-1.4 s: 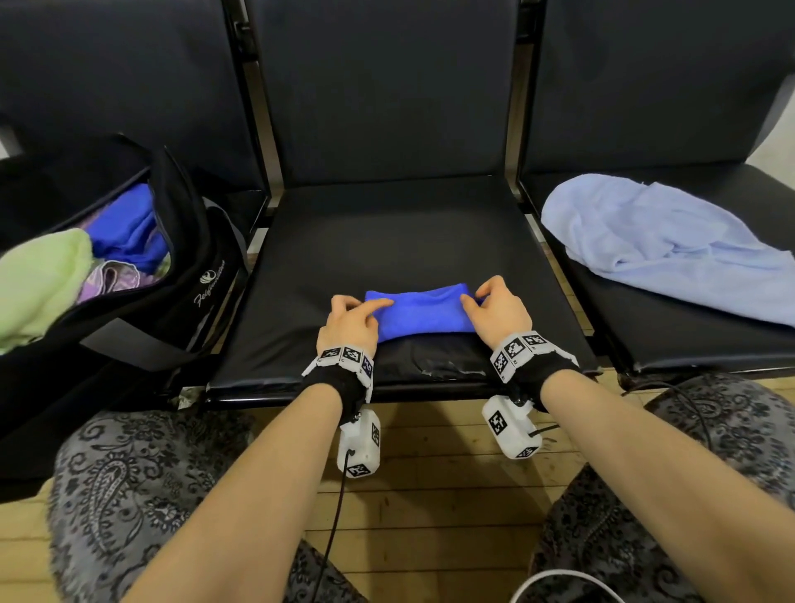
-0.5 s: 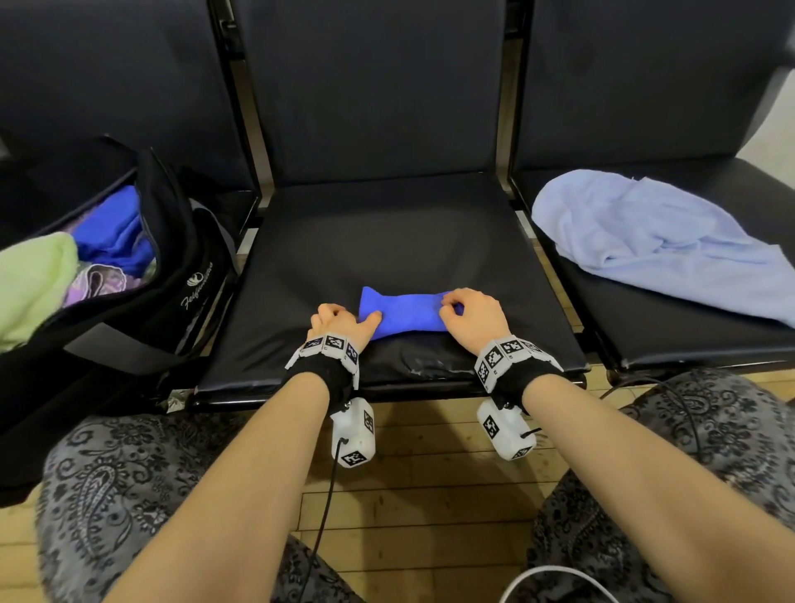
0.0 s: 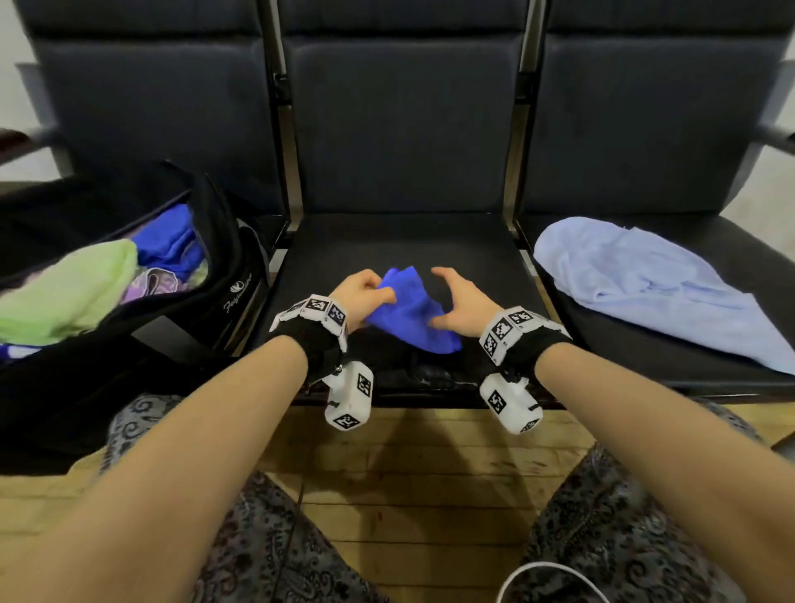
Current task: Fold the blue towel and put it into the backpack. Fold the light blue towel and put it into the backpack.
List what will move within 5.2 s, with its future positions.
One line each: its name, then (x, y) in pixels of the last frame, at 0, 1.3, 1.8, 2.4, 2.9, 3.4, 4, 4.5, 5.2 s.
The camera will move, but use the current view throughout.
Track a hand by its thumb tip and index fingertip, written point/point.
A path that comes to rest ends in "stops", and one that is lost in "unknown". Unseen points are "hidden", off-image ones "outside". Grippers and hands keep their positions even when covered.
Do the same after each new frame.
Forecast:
blue towel: (410, 311) (173, 182) (111, 193) (138, 215) (141, 226) (145, 234) (154, 223) stops
black backpack: (124, 317) (108, 339) (99, 323) (104, 311) (90, 316) (89, 317) (71, 308) (126, 299) (126, 299)
left hand: (397, 301)/(381, 297) (46, 245)/(30, 230) outside outside outside outside outside (231, 113)/(234, 132) (536, 230)/(533, 239)
right hand: (430, 323)/(434, 273) (189, 176)/(191, 166) (128, 199)/(138, 178) (115, 242)/(149, 219) (136, 248)/(167, 231) (141, 256)/(167, 211) (102, 173)/(123, 184) (323, 117)/(341, 127) (627, 267)/(634, 265)

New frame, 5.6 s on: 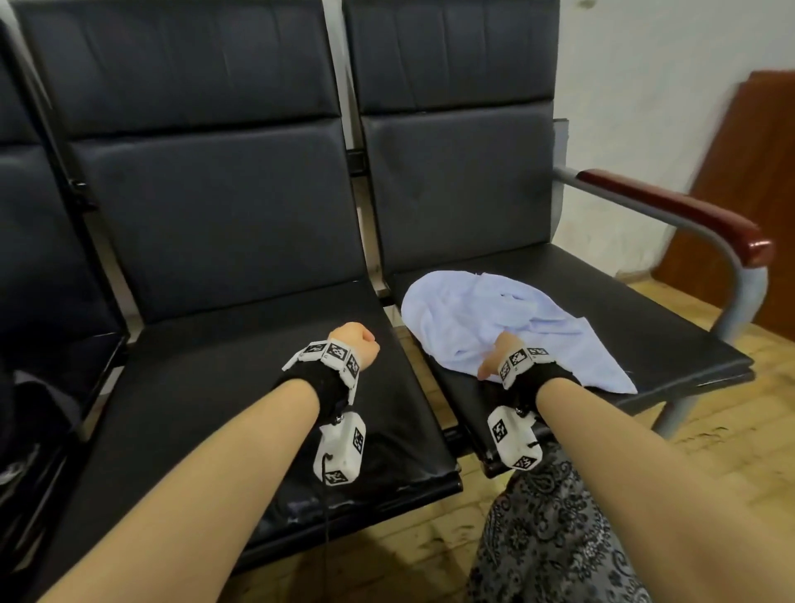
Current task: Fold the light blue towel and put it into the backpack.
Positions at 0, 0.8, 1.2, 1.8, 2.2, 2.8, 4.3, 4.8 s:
light blue towel: (503, 323) (358, 370) (236, 423) (278, 414) (264, 425) (241, 433) (215, 435) (218, 461)
left hand: (370, 344)/(374, 343) (353, 404)/(341, 385) (142, 434)/(153, 448) (189, 467)/(170, 447) (159, 475)/(145, 465) (145, 484)/(158, 474) outside (120, 316)/(139, 311)
right hand: (481, 377)/(495, 357) (320, 331)/(316, 335) (206, 386)/(198, 372) (358, 410)/(370, 377) (311, 442)/(318, 437) (312, 361)/(319, 349) (374, 283)/(353, 279) (316, 320)/(336, 335)

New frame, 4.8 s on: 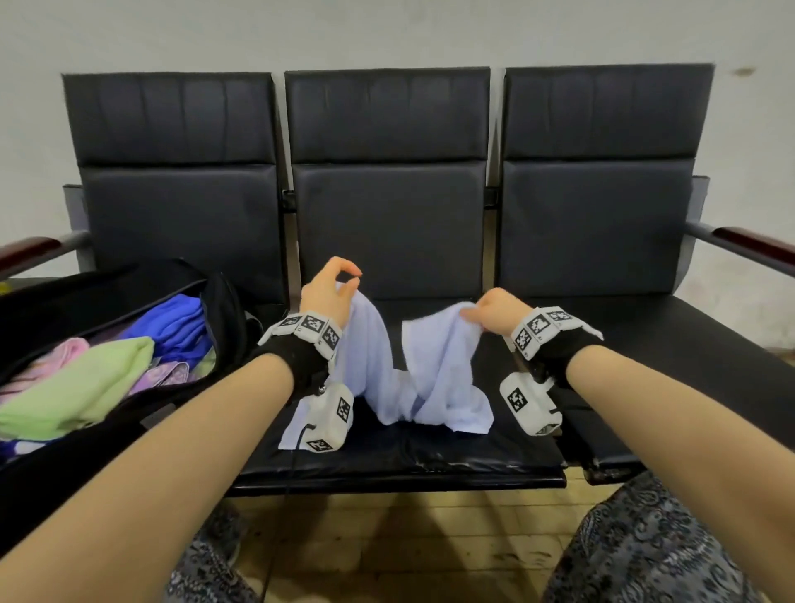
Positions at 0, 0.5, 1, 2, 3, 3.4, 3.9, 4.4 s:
light blue towel: (400, 388) (412, 388) (417, 368) (355, 314) (363, 316) (391, 282) (390, 298) (391, 244)
left hand: (349, 278)/(358, 277) (425, 355)/(430, 344) (421, 352)/(386, 349) (284, 133)/(283, 147) (223, 206)/(235, 209) (245, 187)/(248, 187) (273, 198)/(259, 187) (264, 196)/(262, 192)
right hand: (466, 311)/(483, 323) (433, 332)/(418, 333) (441, 289)/(442, 297) (431, 337)/(442, 324) (476, 240)/(483, 244) (519, 162)/(515, 147) (508, 197)/(513, 197) (508, 215)/(513, 219)

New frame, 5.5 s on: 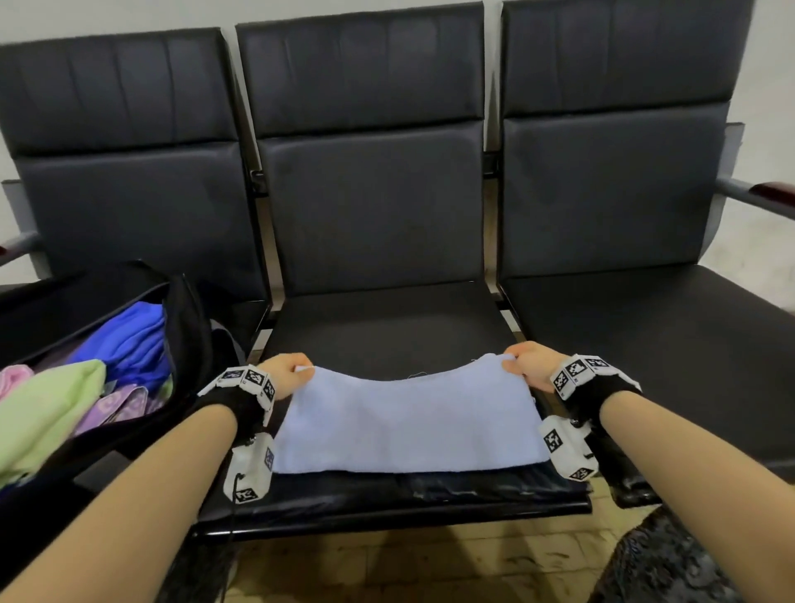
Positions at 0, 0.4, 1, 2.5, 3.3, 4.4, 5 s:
light blue towel: (407, 423) (405, 409) (402, 410) (386, 422) (435, 403) (462, 402) (411, 421)
left hand: (308, 371)/(306, 380) (306, 368)/(302, 376) (314, 371)/(296, 357) (305, 447)/(274, 440) (386, 430)/(384, 406) (428, 447)/(422, 412) (363, 454)/(375, 434)
right hand: (505, 366)/(507, 367) (497, 352)/(500, 357) (489, 348)/(504, 334) (406, 429)/(402, 440) (394, 401)/(396, 392) (502, 382)/(490, 357) (463, 424)/(433, 402)

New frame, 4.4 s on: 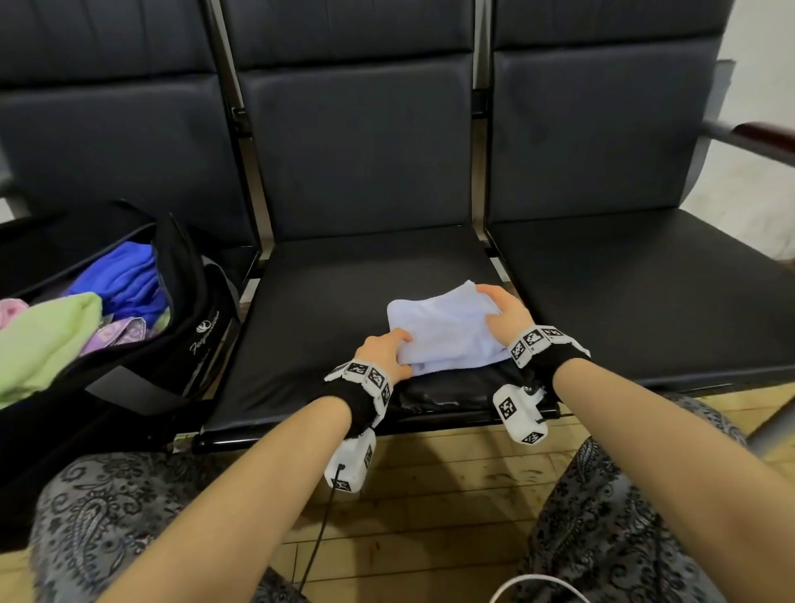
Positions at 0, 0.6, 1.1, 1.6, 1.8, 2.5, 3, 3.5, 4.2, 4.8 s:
light blue towel: (447, 329) (399, 347) (363, 367) (366, 357) (366, 355) (371, 356) (368, 362) (359, 369) (352, 363) (197, 339)
left hand: (415, 368)/(410, 339) (355, 374)/(366, 359) (339, 431)/(345, 371) (328, 376)/(330, 362) (328, 358)/(327, 362) (323, 335)/(327, 356) (329, 347)/(326, 362) (328, 353)/(331, 356) (340, 349)/(317, 353) (169, 278)/(144, 267)
right hand: (484, 311)/(474, 289) (447, 349)/(420, 331) (392, 379)/(397, 351) (412, 377)/(400, 357) (410, 378)/(404, 354) (418, 335)/(429, 352) (387, 322)/(391, 301) (361, 343)/(372, 350) (349, 354)/(364, 351) (172, 338)/(189, 320)

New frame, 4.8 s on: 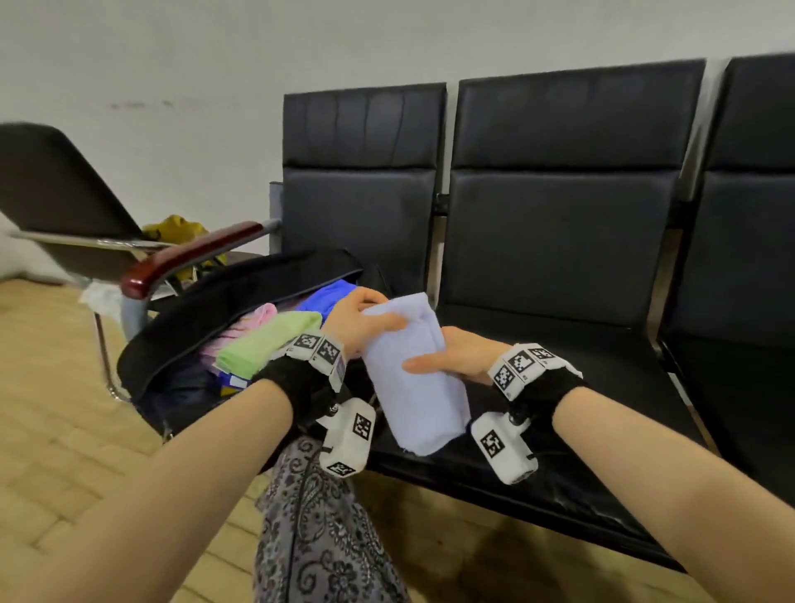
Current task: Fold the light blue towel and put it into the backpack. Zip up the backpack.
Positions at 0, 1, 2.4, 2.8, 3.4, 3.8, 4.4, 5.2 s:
light blue towel: (415, 373) (328, 282) (313, 299) (313, 297) (325, 283) stops
black backpack: (242, 354) (272, 387) (292, 373) (288, 370) (292, 363) (288, 353) (288, 353) (272, 354)
left hand: (411, 322)/(390, 309) (260, 295)/(244, 276) (234, 225)/(222, 239) (243, 245)/(231, 253) (262, 250)/(260, 249) (299, 287)/(301, 290) (347, 298)/(340, 303) (372, 291)/(358, 302)
right hand: (396, 366)/(398, 355) (344, 271)/(344, 272) (298, 310)/(331, 292) (293, 304)/(327, 283) (333, 247)/(350, 243) (365, 241)/(381, 258) (389, 245)/(386, 250) (379, 261)/(382, 265)

